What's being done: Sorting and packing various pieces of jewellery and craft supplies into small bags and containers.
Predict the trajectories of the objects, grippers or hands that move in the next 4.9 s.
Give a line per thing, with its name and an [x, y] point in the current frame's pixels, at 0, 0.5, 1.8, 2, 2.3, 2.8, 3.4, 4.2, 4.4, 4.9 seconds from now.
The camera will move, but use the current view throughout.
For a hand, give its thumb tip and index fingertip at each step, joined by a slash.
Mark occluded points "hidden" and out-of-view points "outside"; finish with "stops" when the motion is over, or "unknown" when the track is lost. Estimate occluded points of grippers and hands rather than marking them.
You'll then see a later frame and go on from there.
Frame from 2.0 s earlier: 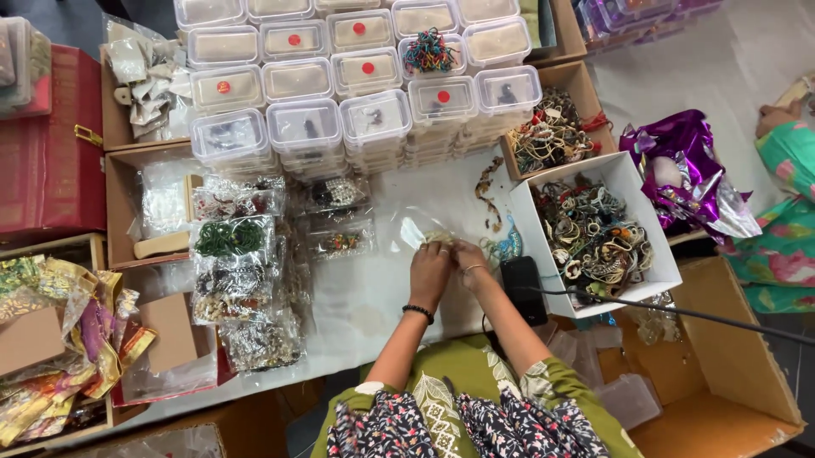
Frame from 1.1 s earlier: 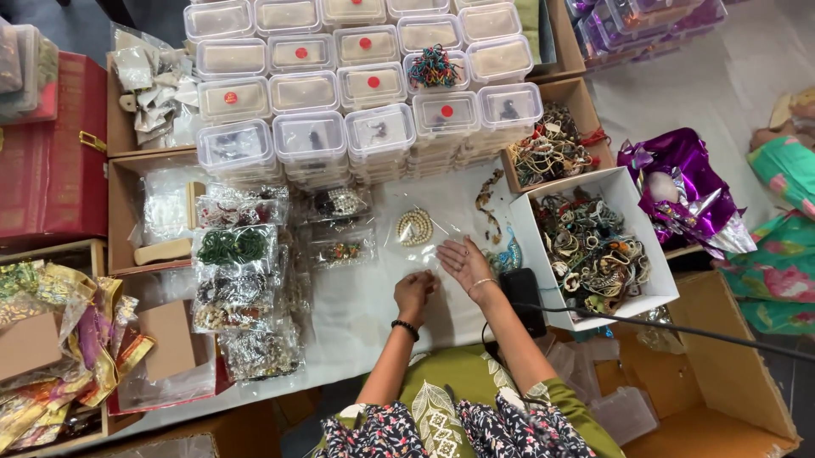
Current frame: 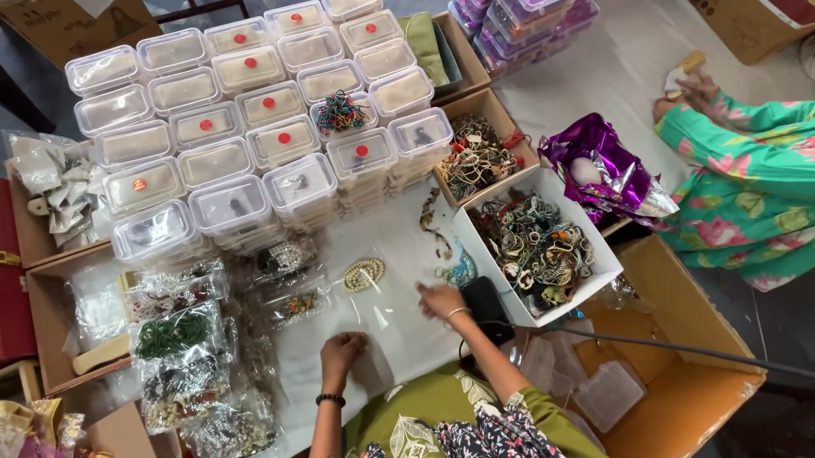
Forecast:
clear bag with coiled pearl strand: [364, 274] [364, 274] [364, 274] [364, 274] [364, 274] [364, 274] [364, 274] [379, 290] [380, 284] [372, 309]
left hand: [357, 337]/[361, 335] [358, 321]/[356, 311] [351, 327]/[355, 316] [354, 323]/[355, 318] [354, 317]/[351, 314] [357, 322]/[351, 312] [355, 327]/[354, 317] [363, 307]/[357, 296] [382, 305]/[379, 283] [364, 314]/[362, 298]
right hand: [415, 288]/[418, 301] [398, 291]/[389, 285] [400, 299]/[395, 295] [399, 304]/[399, 299] [399, 297]/[404, 294] [394, 296]/[399, 287] [401, 294]/[396, 291] [391, 276]/[394, 271] [397, 273]/[398, 265] [377, 290]/[372, 285]

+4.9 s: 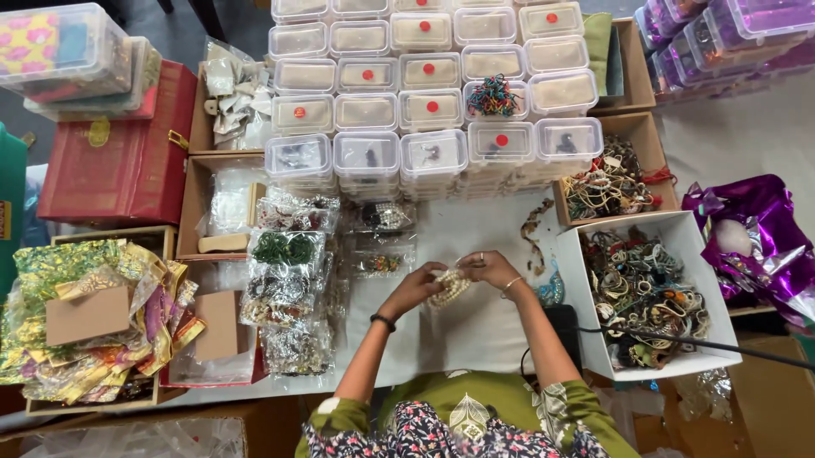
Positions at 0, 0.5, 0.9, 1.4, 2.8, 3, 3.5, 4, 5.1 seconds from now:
clear bag with coiled pearl strand: [448, 286] [383, 253] stops
cream small-bead necklace: hidden hidden hidden hidden [494, 246] [506, 223] [522, 227] [551, 228] [472, 245]
thin brown loop bracelet: hidden hidden hidden hidden [476, 263] [462, 269] [435, 255] hidden hidden
left hand: [441, 287]/[445, 272] [360, 279]/[362, 270] [403, 285]/[409, 277] [402, 307]/[411, 302] [469, 237]/[492, 228] [455, 241]/[477, 242] [414, 252]/[418, 244] [302, 252]/[304, 243] [447, 252]/[446, 240]
right hand: [461, 271]/[457, 264] [400, 249]/[407, 245] [602, 219]/[600, 216] [577, 197]/[602, 173] [523, 252]/[518, 244] [536, 226]/[531, 215] [560, 222]/[558, 214] [585, 227]/[587, 220] [558, 230]/[560, 224]

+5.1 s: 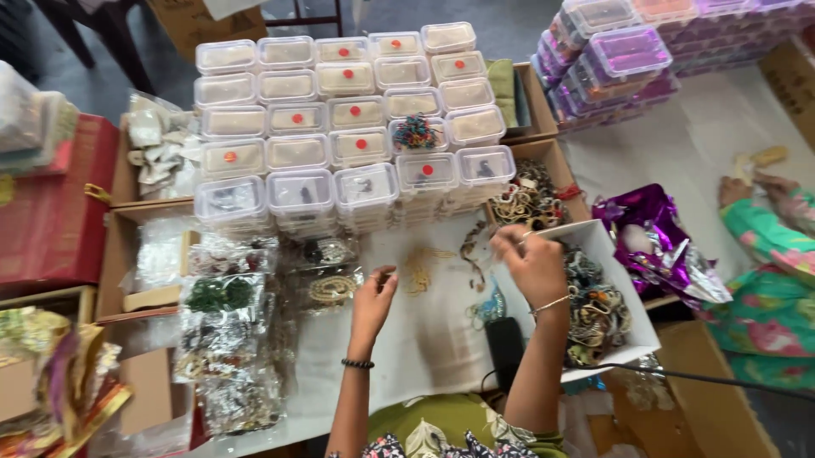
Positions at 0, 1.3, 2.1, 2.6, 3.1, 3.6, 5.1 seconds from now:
cream small-bead necklace: [420, 268] [395, 273] [388, 293] [407, 289] [427, 289] [445, 266] [450, 271]
left hand: [397, 278]/[395, 267] [386, 263]/[400, 265] [366, 279]/[378, 285] [383, 271]/[406, 272] [234, 275]/[254, 268] [175, 275]/[171, 269] [168, 258]/[151, 259]
right hand: [491, 244]/[493, 238] [399, 288]/[397, 266] [395, 287]/[393, 276] [418, 270]/[399, 267] [432, 269]/[419, 261] [453, 246]/[439, 236] [454, 252]/[443, 244]

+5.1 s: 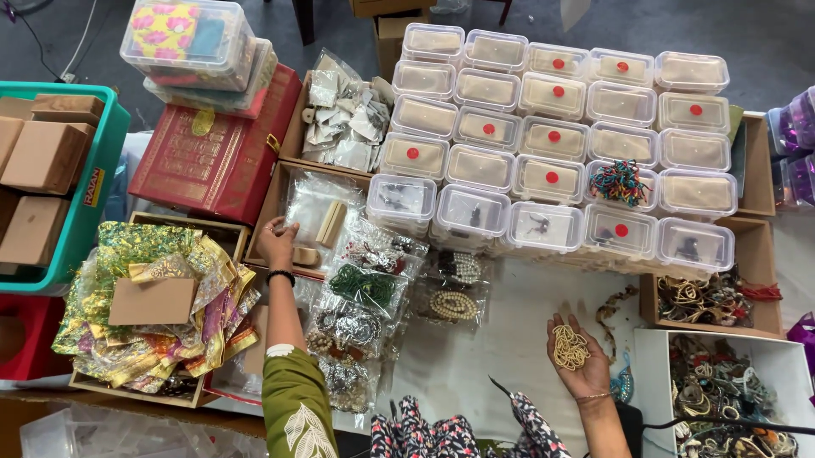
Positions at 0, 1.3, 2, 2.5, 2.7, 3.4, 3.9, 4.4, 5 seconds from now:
cream small-bead necklace: [569, 347] [568, 351] [542, 367] [559, 394] [569, 401] [576, 409] [587, 407] [581, 405] [577, 405]
small clear plastic bag: hidden [308, 202] [400, 271] [529, 355] [536, 368] [552, 385] [563, 381] [557, 382] [546, 380]
left hand: [299, 223]/[284, 218] [290, 204]/[286, 198] [397, 264]/[397, 261] [525, 363]/[526, 352] [524, 374]/[525, 363] [548, 385]/[543, 377] [563, 395]/[556, 385] [557, 393]/[553, 387] [542, 393]/[545, 389]
right hand: [582, 330]/[571, 315] [584, 335]/[573, 320] [542, 344]/[531, 337] [531, 389]/[540, 383] [540, 395]/[555, 380] [552, 404]/[561, 392] [564, 398]/[566, 391] [560, 395]/[561, 391] [554, 398]/[550, 394]

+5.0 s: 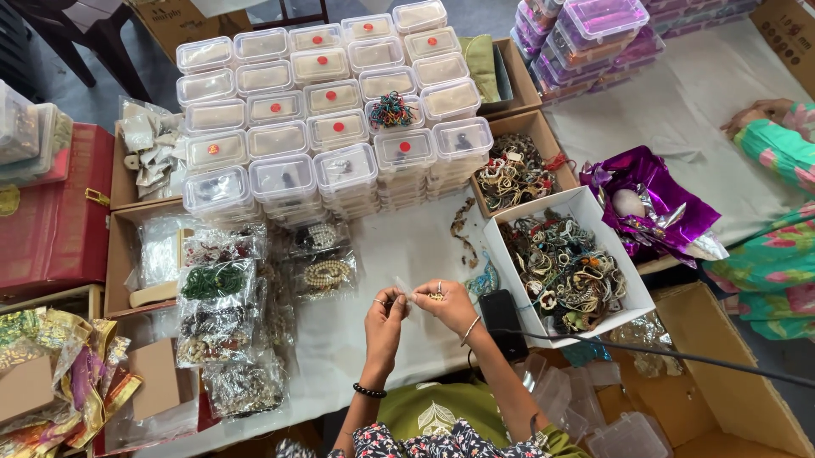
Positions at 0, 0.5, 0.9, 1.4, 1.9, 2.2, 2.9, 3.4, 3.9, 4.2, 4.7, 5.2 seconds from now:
cream small-bead necklace: [437, 295] [431, 297] [429, 293] [431, 289] [444, 277] [412, 287] [406, 294] [412, 302] [399, 290] [417, 276] [392, 282] [391, 289]
left hand: [402, 298]/[406, 295] [405, 299]/[400, 296] [410, 299]/[406, 291] [410, 300]/[397, 292] [392, 295]/[387, 287] [403, 297]/[399, 284] [401, 295]/[401, 284] [410, 301]/[410, 288] [382, 292]/[383, 276] [360, 292]/[367, 277] [372, 283]/[383, 273] [382, 280]/[386, 275]
right hand: [415, 298]/[416, 298] [408, 313]/[414, 297] [414, 298]/[424, 288] [413, 291]/[419, 289] [423, 284]/[431, 274] [433, 263]/[418, 261] [429, 296]/[400, 276] [405, 301]/[403, 266] [421, 280]/[411, 285] [422, 281]/[423, 272] [409, 283]/[415, 255] [407, 275]/[405, 271]

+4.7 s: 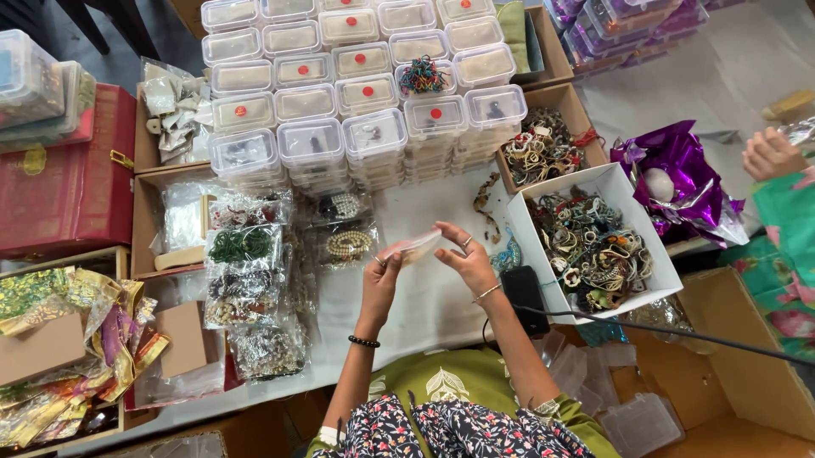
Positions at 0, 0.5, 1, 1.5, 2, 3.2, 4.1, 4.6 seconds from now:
cream small-bead necklace: [415, 252] [413, 259] [416, 247] [410, 250] [494, 155] [420, 235] [420, 235] [425, 247]
small clear plastic bag: [415, 248] [413, 254] [417, 251] [412, 253] [497, 155] [421, 239] [421, 239] [425, 249]
left hand: [396, 252]/[405, 242] [405, 250]/[409, 245] [406, 280]/[410, 275] [399, 270]/[398, 260] [372, 204]/[371, 190] [403, 276]/[400, 257] [410, 270]/[409, 260] [410, 258]/[408, 257]
right hand: [432, 253]/[438, 226] [428, 246]/[426, 242] [439, 272]/[435, 268] [433, 259]/[434, 248] [522, 159]/[522, 158] [422, 266]/[419, 262] [441, 268]/[441, 257] [445, 251]/[444, 249]

